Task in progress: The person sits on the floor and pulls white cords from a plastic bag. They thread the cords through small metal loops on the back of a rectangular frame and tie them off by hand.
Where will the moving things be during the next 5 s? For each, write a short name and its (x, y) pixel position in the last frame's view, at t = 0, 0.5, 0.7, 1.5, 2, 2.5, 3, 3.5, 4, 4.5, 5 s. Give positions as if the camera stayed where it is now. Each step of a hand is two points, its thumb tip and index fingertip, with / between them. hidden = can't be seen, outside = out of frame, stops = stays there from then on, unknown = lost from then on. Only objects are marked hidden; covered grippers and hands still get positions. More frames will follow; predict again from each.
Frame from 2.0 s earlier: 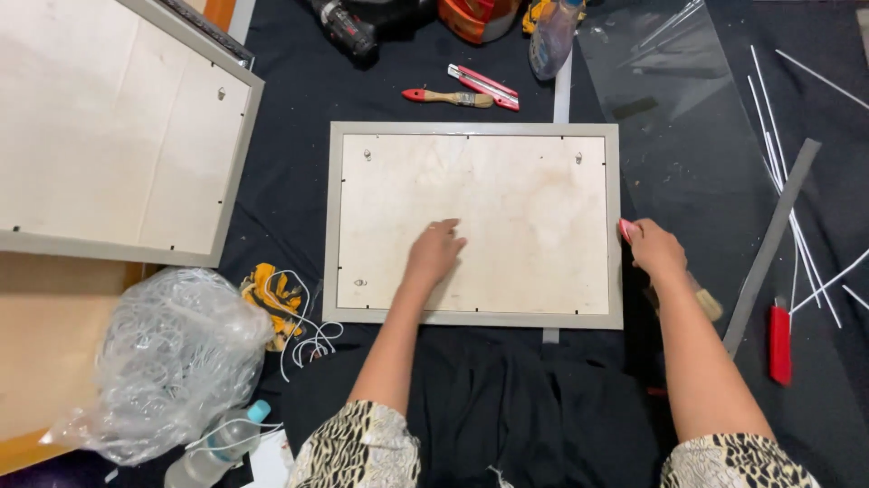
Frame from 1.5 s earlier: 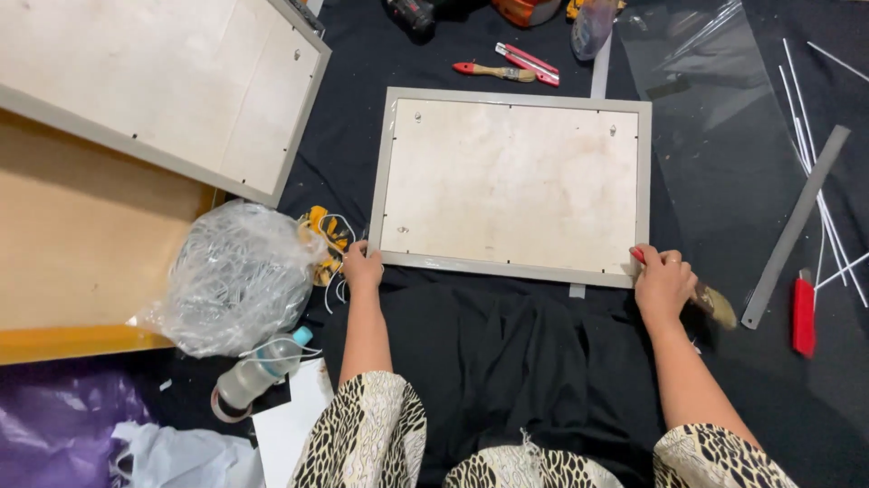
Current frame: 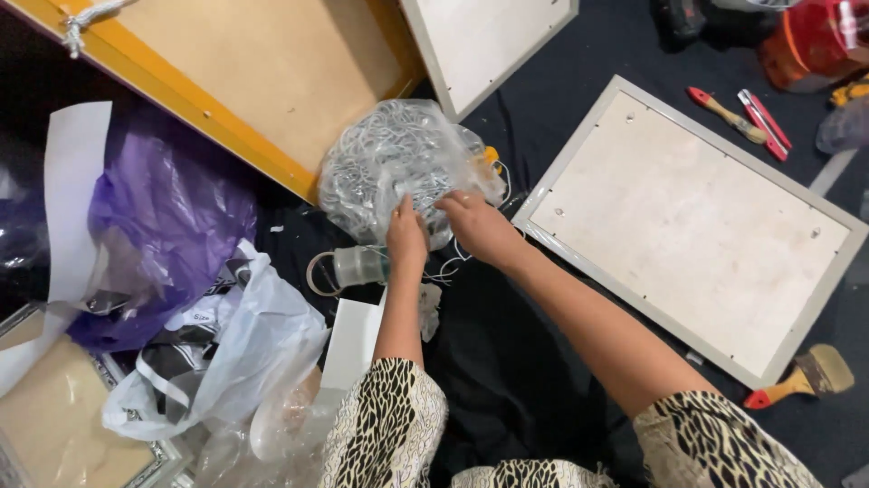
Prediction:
clear plastic bag of white cords: (405, 169) (389, 155) (381, 153) (396, 168) (395, 170) (395, 175) (399, 182) (393, 169) (381, 166) (387, 177) (395, 169)
left hand: (416, 214)/(406, 196) (350, 167)/(318, 163) (321, 172)/(274, 177) (402, 189)/(388, 177) (408, 192)/(406, 195) (382, 183)/(334, 152) (395, 191)/(353, 161) (351, 171)/(348, 164) (341, 180)/(317, 145) (355, 217)/(319, 166) (401, 226)/(383, 213)
right hand: (448, 217)/(438, 206) (410, 125)/(388, 102) (406, 108)/(380, 89) (424, 119)/(398, 101) (423, 123)/(407, 125) (402, 125)/(396, 126) (409, 164)/(416, 159) (429, 150)/(432, 145) (374, 169)/(344, 162) (420, 134)/(409, 130) (401, 193)/(386, 192)

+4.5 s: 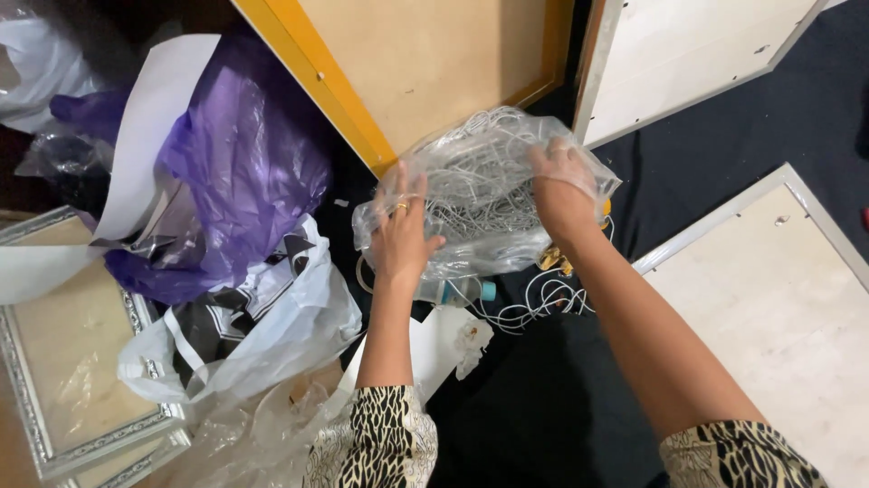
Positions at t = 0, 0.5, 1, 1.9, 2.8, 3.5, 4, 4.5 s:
clear plastic bag of white cords: (482, 197) (491, 191) (502, 199) (503, 203) (496, 206) (512, 205) (508, 207) (511, 212)
left hand: (441, 242)/(422, 174) (484, 265)/(469, 244) (473, 293)/(469, 272) (491, 271)/(478, 218) (480, 237)/(475, 231) (512, 187)/(503, 163) (496, 252)/(491, 232) (498, 255)/(489, 247)
right hand: (547, 175)/(536, 165) (496, 228)/(481, 222) (503, 229)/(494, 221) (512, 293)/(493, 279) (534, 283)/(519, 270) (549, 151)/(540, 145) (541, 155)/(545, 165) (568, 167)/(568, 169)

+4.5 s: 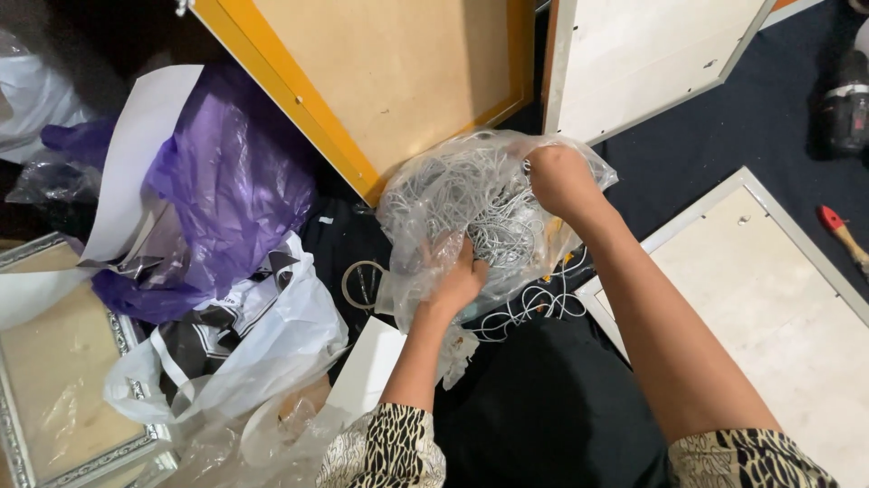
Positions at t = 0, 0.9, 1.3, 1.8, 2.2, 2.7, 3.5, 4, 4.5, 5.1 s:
clear plastic bag of white cords: (486, 220) (479, 211) (486, 217) (486, 226) (483, 226) (468, 222) (469, 209) (472, 204) (478, 205) (479, 216)
left hand: (474, 260)/(466, 253) (457, 159)/(453, 149) (464, 227)/(466, 204) (481, 262)/(480, 243) (454, 257)/(462, 238) (400, 234)/(397, 212) (403, 190)/(391, 159) (421, 206)/(428, 204) (408, 204)/(409, 200) (428, 185)/(426, 178)
right hand: (538, 175)/(539, 177) (489, 249)/(473, 243) (498, 258)/(479, 247) (512, 224)/(504, 225) (475, 252)/(462, 212) (475, 263)/(470, 247) (492, 237)/(475, 200) (483, 170)/(457, 141) (495, 162)/(463, 126) (489, 186)/(473, 174)

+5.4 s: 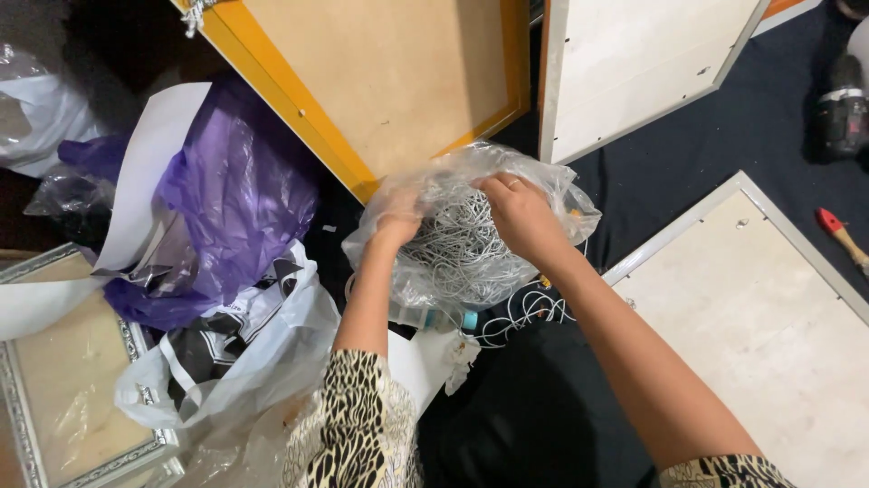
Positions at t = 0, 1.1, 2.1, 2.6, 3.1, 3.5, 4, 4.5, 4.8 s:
length of white cord: hidden (465, 236) (499, 244) (492, 240) (486, 248) (494, 251) (508, 251) stops
left hand: (424, 205)/(416, 189) (476, 243)/(470, 239) (467, 244)/(467, 239) (496, 246)/(489, 237) (484, 252)/(486, 250) (488, 261)/(489, 258) (507, 253)/(503, 248) (501, 264)/(500, 254) (498, 252)/(496, 249)
right hand: (489, 195)/(476, 188) (474, 250)/(472, 237) (519, 230)/(507, 217) (495, 244)/(493, 237) (494, 252)/(494, 250) (500, 256)/(508, 258) (516, 256)/(512, 250) (510, 258)/(518, 261) (514, 258)/(518, 258)

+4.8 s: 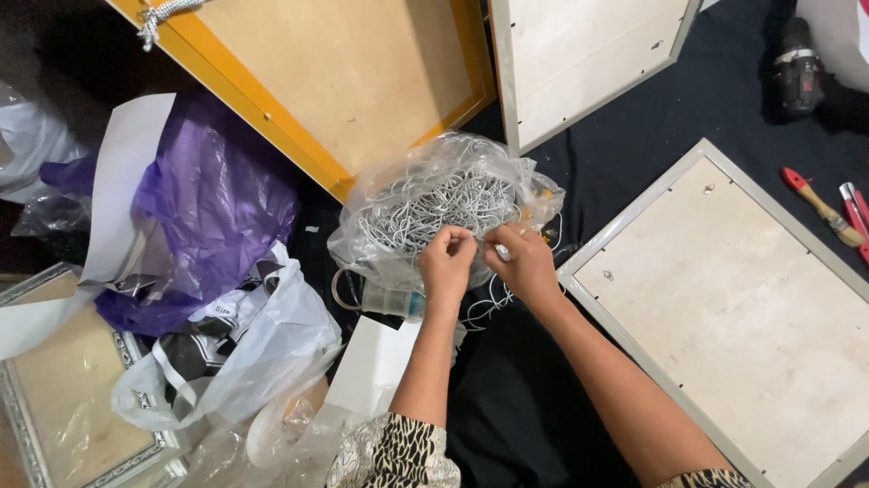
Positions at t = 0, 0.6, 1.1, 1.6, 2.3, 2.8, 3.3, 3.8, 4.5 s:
length of white cord: (482, 244) (481, 243) (480, 240) (463, 245) (441, 251) (444, 272) (430, 316) (407, 273) (448, 220)
left hand: (472, 243)/(469, 240) (475, 247)/(475, 242) (466, 241)/(465, 237) (439, 236)/(428, 235) (340, 234)/(338, 225) (377, 263)/(381, 259) (436, 333)/(433, 323) (353, 279)/(366, 281) (405, 247)/(416, 238)
right hand: (486, 247)/(489, 247) (488, 247)/(486, 239) (490, 240)/(492, 236) (492, 254)/(490, 254) (537, 259)/(539, 255) (497, 282)/(495, 270) (427, 323)/(423, 331) (459, 256)/(451, 254) (481, 207)/(478, 199)

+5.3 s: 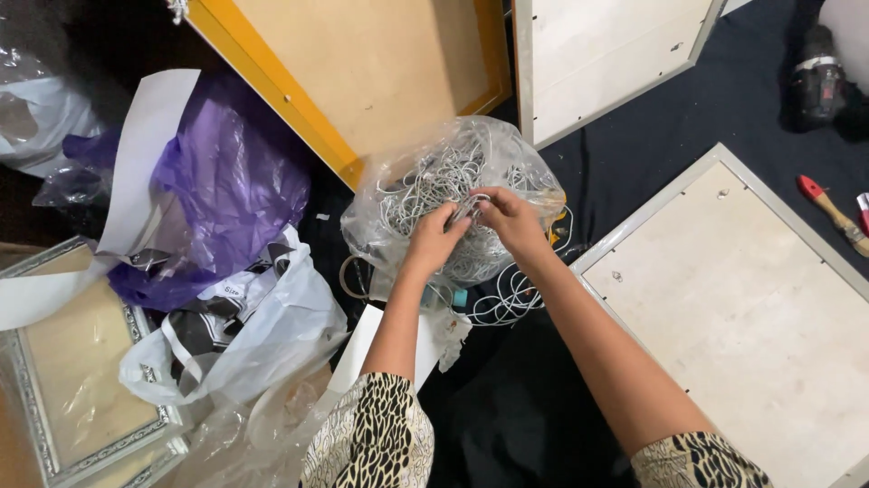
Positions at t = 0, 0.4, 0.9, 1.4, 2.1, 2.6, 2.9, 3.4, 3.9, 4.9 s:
length of white cord: (470, 205) (484, 194) (480, 205) (530, 218) (548, 225) (520, 227) (538, 222) (587, 208) (533, 225) (512, 263)
left hand: (470, 219)/(463, 212) (456, 194)/(455, 194) (436, 199)/(432, 201) (448, 196)/(457, 206) (504, 220)/(507, 217) (507, 219)/(506, 222) (492, 232)/(491, 234) (504, 253)/(505, 251) (424, 235)/(429, 226) (430, 220)/(418, 213)
right hand: (481, 201)/(474, 191) (523, 196)/(522, 194) (532, 201)/(525, 200) (756, 316)/(840, 338) (793, 328)/(853, 363) (526, 235)/(517, 240) (587, 213)/(576, 215) (646, 201)/(628, 203) (627, 221)/(615, 224) (554, 257)/(554, 258)

